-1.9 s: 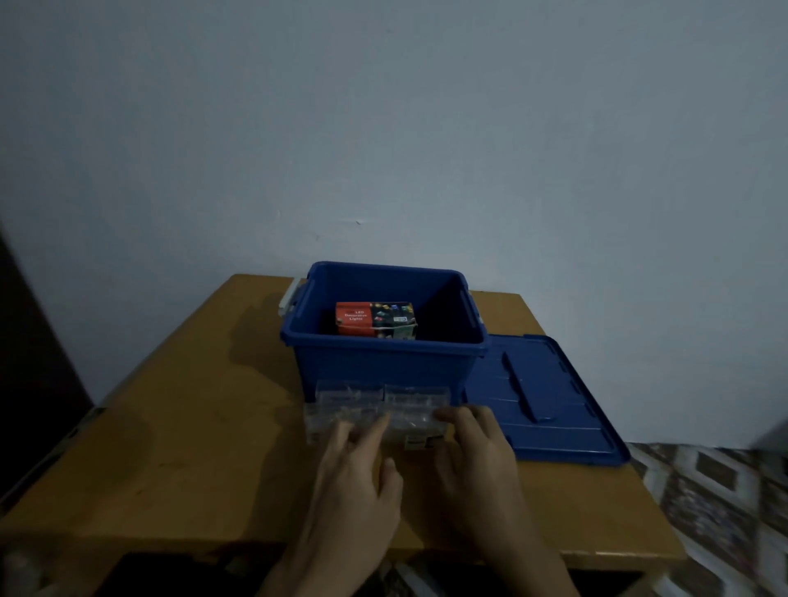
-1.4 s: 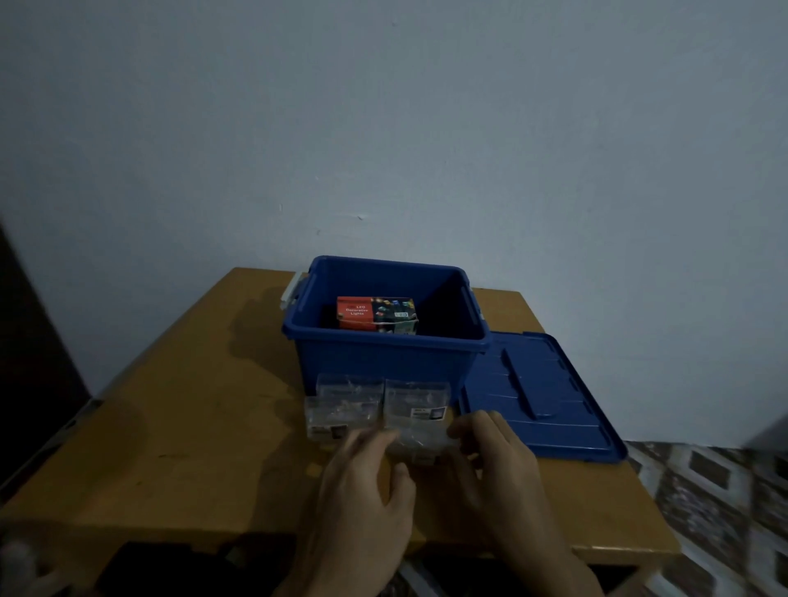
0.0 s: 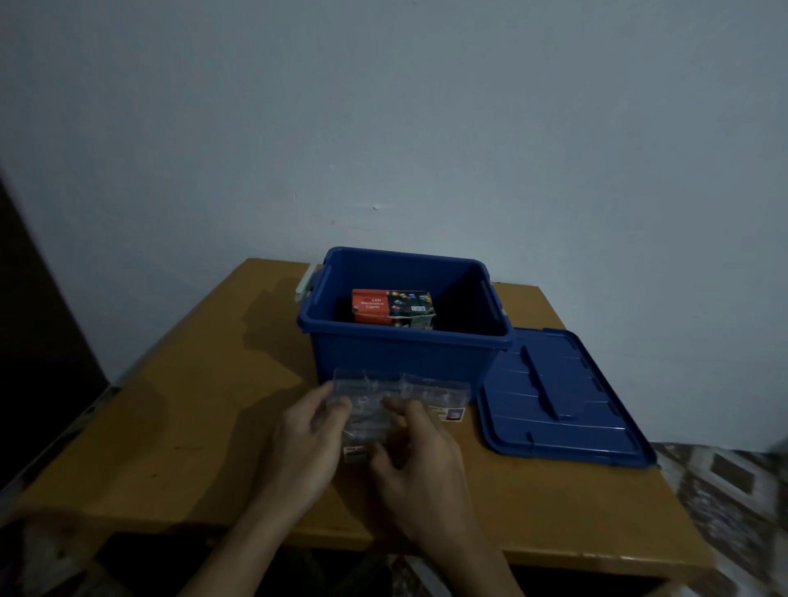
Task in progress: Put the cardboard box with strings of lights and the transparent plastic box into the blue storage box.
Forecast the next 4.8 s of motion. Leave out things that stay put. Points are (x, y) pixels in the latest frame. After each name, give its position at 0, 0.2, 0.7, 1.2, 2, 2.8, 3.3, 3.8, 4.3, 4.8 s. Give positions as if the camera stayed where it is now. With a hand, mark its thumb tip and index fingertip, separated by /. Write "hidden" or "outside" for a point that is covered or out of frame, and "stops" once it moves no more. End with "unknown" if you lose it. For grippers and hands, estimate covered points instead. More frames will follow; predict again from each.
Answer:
bunch of transparent plastic boxes: (367, 416) (356, 416) (339, 415) (402, 460) (440, 449) (437, 440) (427, 427) (416, 437) (413, 417) (399, 282)
left hand: (348, 387)/(339, 372) (335, 393)/(331, 377) (319, 435)/(297, 366) (371, 484)/(366, 411) (414, 465)/(397, 389) (426, 453)/(417, 397) (409, 402)/(413, 445) (399, 389)/(403, 438) (401, 377)/(405, 434) (381, 238)/(380, 272)
right hand: (370, 446)/(376, 397) (356, 445)/(367, 398) (345, 451)/(356, 403) (416, 508)/(423, 454) (447, 483)/(461, 389) (445, 463)/(442, 404) (442, 401)/(433, 452) (427, 394)/(426, 446) (427, 374)/(415, 437) (411, 240)/(408, 283)

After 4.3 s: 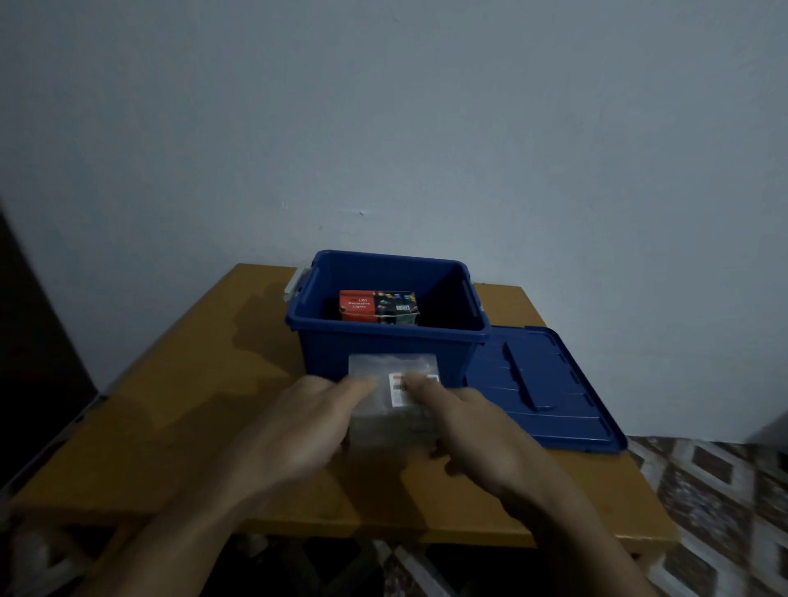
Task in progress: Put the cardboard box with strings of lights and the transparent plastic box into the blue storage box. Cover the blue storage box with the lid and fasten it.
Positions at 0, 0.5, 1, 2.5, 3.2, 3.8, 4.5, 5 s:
blue storage box: (388, 321) (388, 321) (388, 321) (384, 340) (382, 402) (378, 411) (397, 414) (397, 414)
bunch of transparent plastic boxes: (393, 404) (382, 282) (369, 312) hidden hidden hidden hidden hidden
left hand: (382, 368)/(386, 422) (364, 241)/(364, 273) (362, 307)/(346, 312) (347, 302)/(333, 284) (330, 347)/(310, 315) (336, 357)/(317, 342) (635, 374)/(607, 365) (594, 452)/(552, 403)
right hand: (406, 366)/(397, 426) (392, 242)/(390, 283) (387, 307)/(392, 317) (457, 324)/(464, 300) (465, 378)/(469, 329) (464, 379)/(461, 339) (636, 410)/(623, 411) (633, 439)/(619, 448)

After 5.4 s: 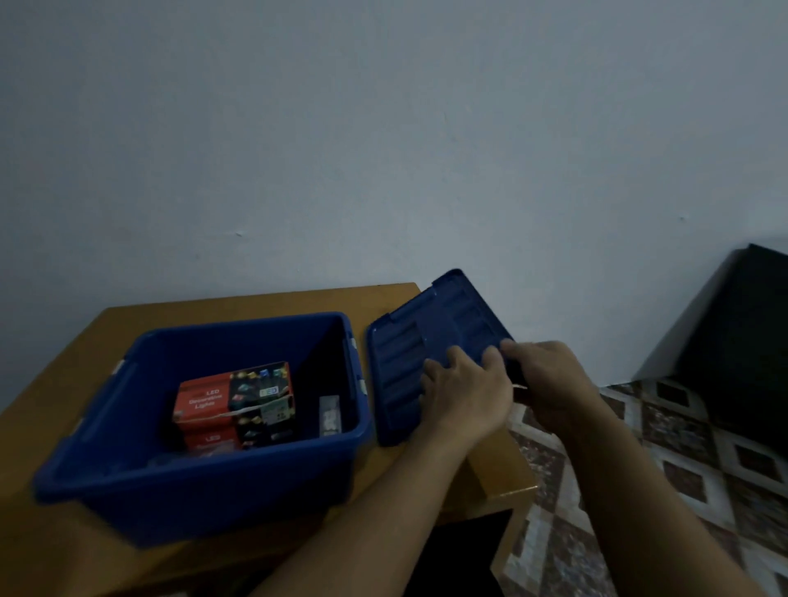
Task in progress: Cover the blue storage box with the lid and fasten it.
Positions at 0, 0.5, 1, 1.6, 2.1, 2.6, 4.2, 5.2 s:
blue plastic lid: (437, 351) (328, 250) (170, 332) (187, 389) (208, 389) (226, 385) (233, 388) (233, 388)
left hand: (494, 348)/(462, 349) (276, 180)/(327, 213) (64, 314)/(66, 325) (68, 422)/(66, 437) (165, 354)/(159, 315) (213, 371)/(206, 330) (121, 387)/(131, 395) (204, 387)/(196, 347)
right hand: (500, 350)/(495, 366) (409, 277)/(390, 255) (320, 348)/(291, 326) (324, 448)/(283, 429) (268, 368)/(279, 352) (254, 371)/(277, 330) (338, 350)/(336, 378) (247, 389)/(274, 346)

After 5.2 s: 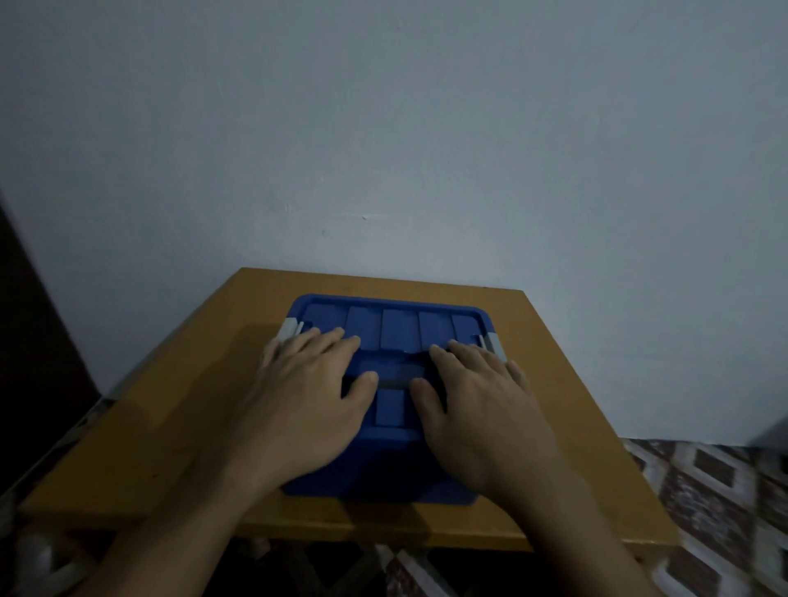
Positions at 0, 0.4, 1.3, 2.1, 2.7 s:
blue storage box: (385, 455) (384, 436) (396, 320) stops
blue plastic lid: (392, 366) (393, 353) (400, 273) (401, 265) (402, 266)
left hand: (375, 361)/(360, 321) (376, 349)/(364, 315) (385, 270)/(376, 256) (388, 261)/(377, 248) (387, 262)/(379, 248)
right hand: (415, 371)/(430, 334) (415, 360)/(427, 328) (423, 274)/(428, 279) (427, 266)/(430, 277) (427, 266)/(431, 276)

